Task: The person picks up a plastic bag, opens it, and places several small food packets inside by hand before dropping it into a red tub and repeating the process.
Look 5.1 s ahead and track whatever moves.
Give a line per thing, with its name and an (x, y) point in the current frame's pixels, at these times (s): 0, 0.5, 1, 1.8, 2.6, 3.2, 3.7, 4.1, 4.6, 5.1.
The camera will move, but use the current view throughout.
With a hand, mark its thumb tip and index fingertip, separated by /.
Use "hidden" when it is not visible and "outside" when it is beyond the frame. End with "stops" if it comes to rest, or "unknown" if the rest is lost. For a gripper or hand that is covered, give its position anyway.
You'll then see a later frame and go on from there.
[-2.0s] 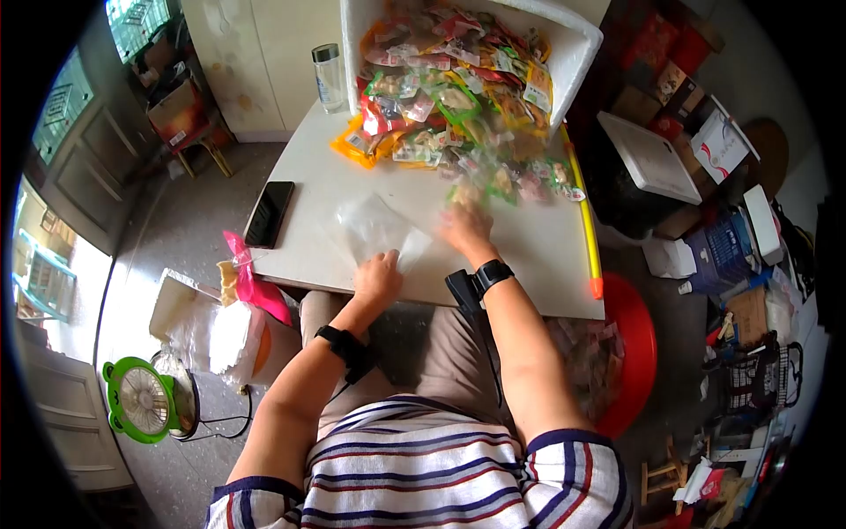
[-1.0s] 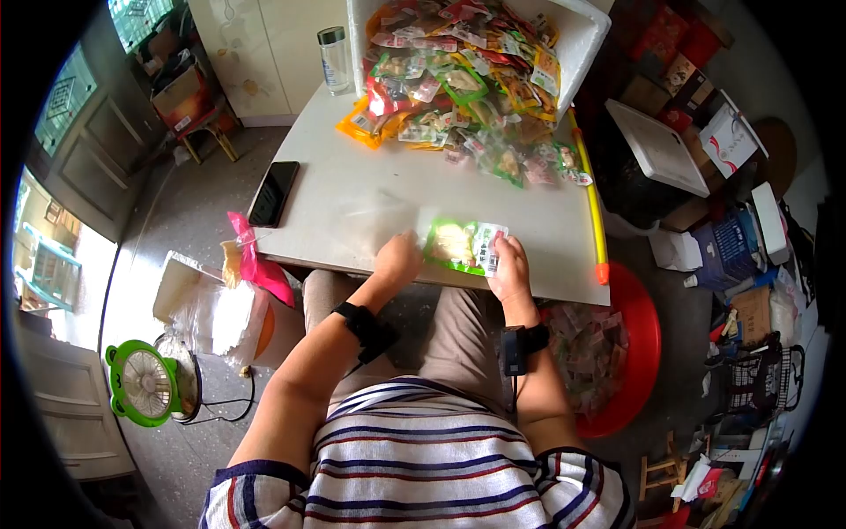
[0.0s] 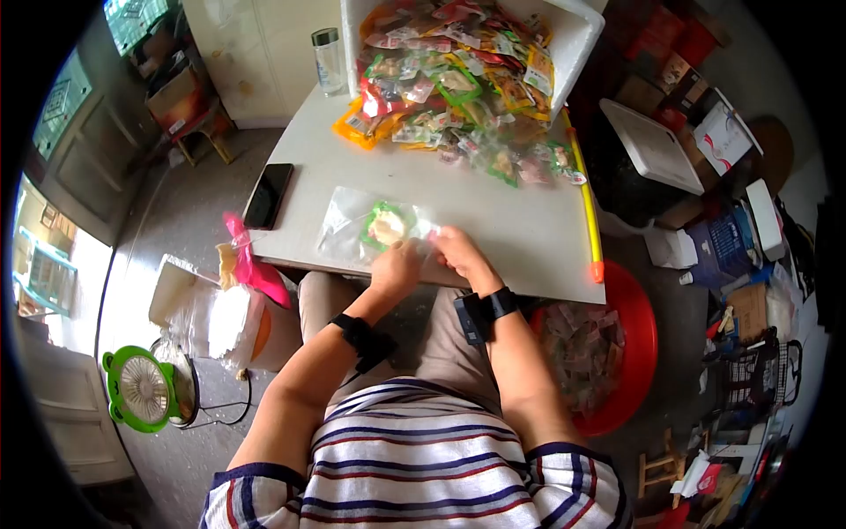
green snack packet: (397, 229) (378, 217) stops
green snack packet: hidden hidden hidden hidden (484, 199) (472, 227) (475, 239) (471, 245) (462, 244) (442, 242)
left hand: (414, 255)/(415, 244) (408, 255)/(409, 248) (407, 261)/(404, 260) (408, 266)/(401, 264) (410, 263)/(407, 262) (404, 258)/(400, 257) (405, 257)/(402, 257) (408, 252)/(407, 253) (414, 242)/(411, 246) (425, 252)/(423, 248)
right hand: (430, 234)/(429, 243) (428, 231)/(425, 235) (497, 182)/(495, 183) (502, 129)/(499, 131) (511, 188)/(514, 184) (505, 218)/(504, 209) (505, 237)/(500, 228) (496, 255)/(491, 243) (484, 258)/(481, 245) (463, 252)/(462, 240)

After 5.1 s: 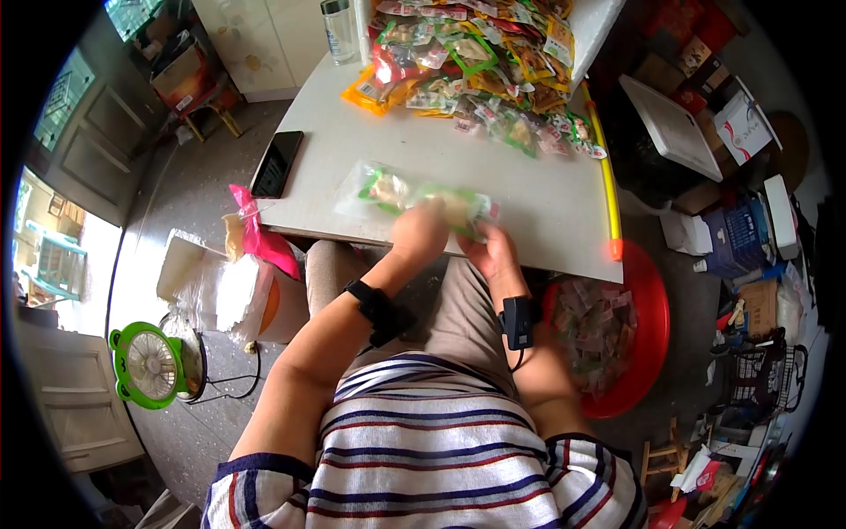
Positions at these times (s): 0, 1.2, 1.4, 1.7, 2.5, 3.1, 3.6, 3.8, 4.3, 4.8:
green snack packet: (457, 210) (373, 211) stops
green snack packet: hidden (514, 127) (514, 127) (506, 120) (481, 163) (478, 160) (478, 185) (473, 205) (467, 277) (488, 233)
left hand: (440, 219)/(437, 215) (419, 229)/(421, 215) (419, 223)/(420, 213) (419, 224)/(419, 214) (419, 226)/(420, 214) (419, 228)/(419, 218) (434, 233)/(426, 209) (444, 225)/(436, 208) (442, 277)/(458, 265) (426, 229)/(419, 223)
right hand: (479, 220)/(478, 208) (477, 196)/(478, 199) (509, 157)/(512, 157) (489, 126)/(499, 118) (497, 203)/(500, 200) (480, 180)/(499, 161) (496, 195)/(495, 189) (490, 222)/(489, 217) (503, 259)/(494, 250) (519, 237)/(517, 234)

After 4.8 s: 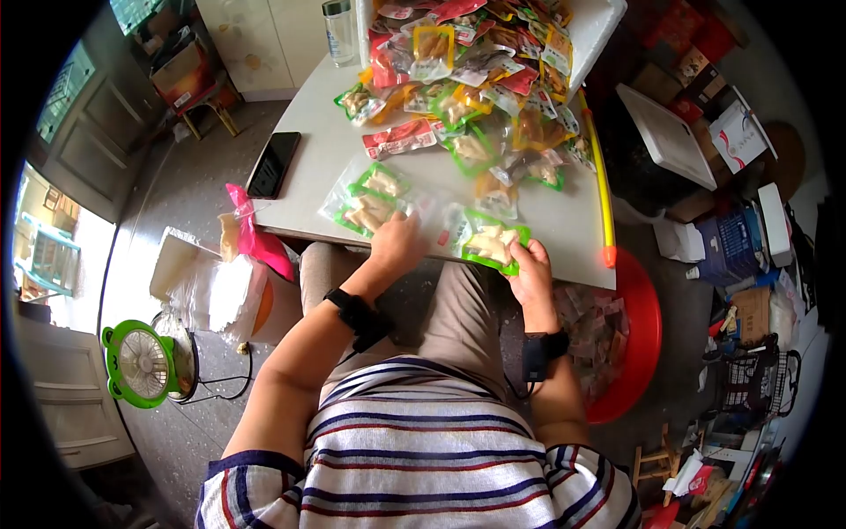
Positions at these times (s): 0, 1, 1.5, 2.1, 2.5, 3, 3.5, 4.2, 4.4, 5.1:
green snack packet: (484, 239) (397, 207) (390, 207) (388, 203) (388, 203) (387, 203) (384, 202) (443, 231) (455, 234) (483, 250)
left hand: (421, 234)/(414, 228) (428, 251)/(423, 247) (421, 263)/(422, 247) (417, 257)/(419, 246) (414, 253)/(416, 244) stops
right hand: (514, 243)/(512, 240) (439, 229)/(437, 230) (440, 227)/(436, 225) (430, 227)/(430, 231) (441, 237)/(440, 241) (421, 220)/(422, 234) (422, 222)/(421, 225) (478, 232)/(481, 226) (495, 246)/(498, 227) (512, 265)/(513, 255)

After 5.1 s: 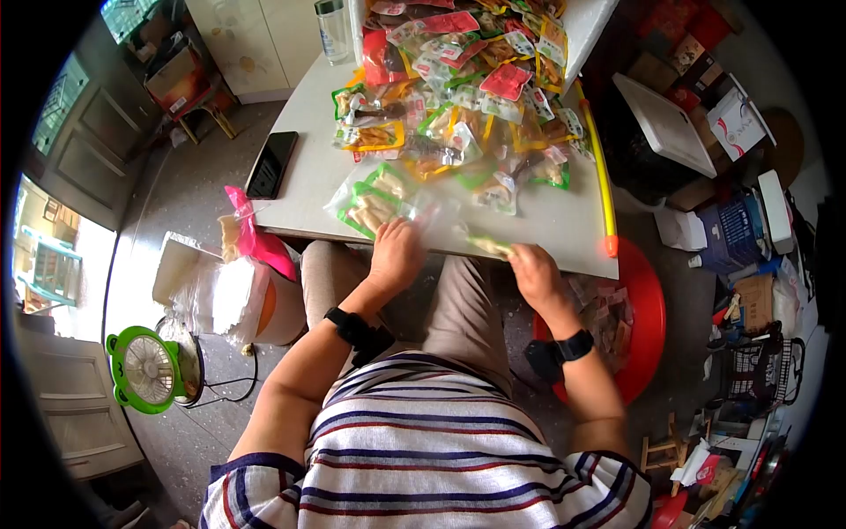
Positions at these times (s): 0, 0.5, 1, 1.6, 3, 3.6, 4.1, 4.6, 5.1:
clear plastic zip bag: (381, 202) (382, 202) (382, 202) (381, 201) (442, 297) (591, 329) (620, 327) (606, 318) hidden
green snack packet: (484, 242) (471, 247) (461, 236) (401, 201) hidden hidden hidden hidden hidden
left hand: (416, 241)/(415, 236) (413, 238)/(414, 233) (416, 241)/(417, 236) (418, 250)/(423, 237) (421, 276)/(437, 267) (364, 286)/(367, 271) (365, 284)/(367, 273) (355, 277)/(359, 265) (275, 288)/(270, 280)
right hand: (513, 256)/(514, 246) (500, 247)/(491, 241) (488, 233)/(480, 231) (440, 219)/(437, 225) (466, 284)/(475, 277) (589, 337)/(587, 335) (635, 332)/(635, 332) (571, 326)/(572, 324) (490, 297)/(491, 289)

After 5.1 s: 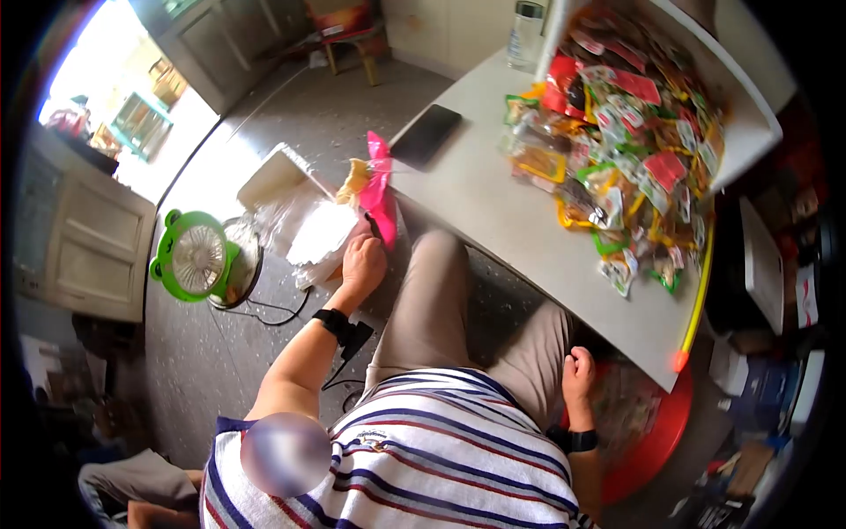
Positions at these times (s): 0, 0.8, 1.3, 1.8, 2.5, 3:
clear plastic zip bag: hidden (327, 233) (440, 244) (522, 243) (521, 230) (523, 230)
left hand: (380, 253)/(378, 243) (317, 233)/(316, 236) (370, 231)/(390, 227) (462, 204)/(470, 206) (543, 266)/(534, 258) (535, 258)/(530, 260)
right hand: (569, 359)/(573, 352) (557, 350)/(559, 344) (544, 324)/(554, 305) (572, 264)/(573, 266) (554, 248)/(557, 239) (550, 249)/(550, 242)

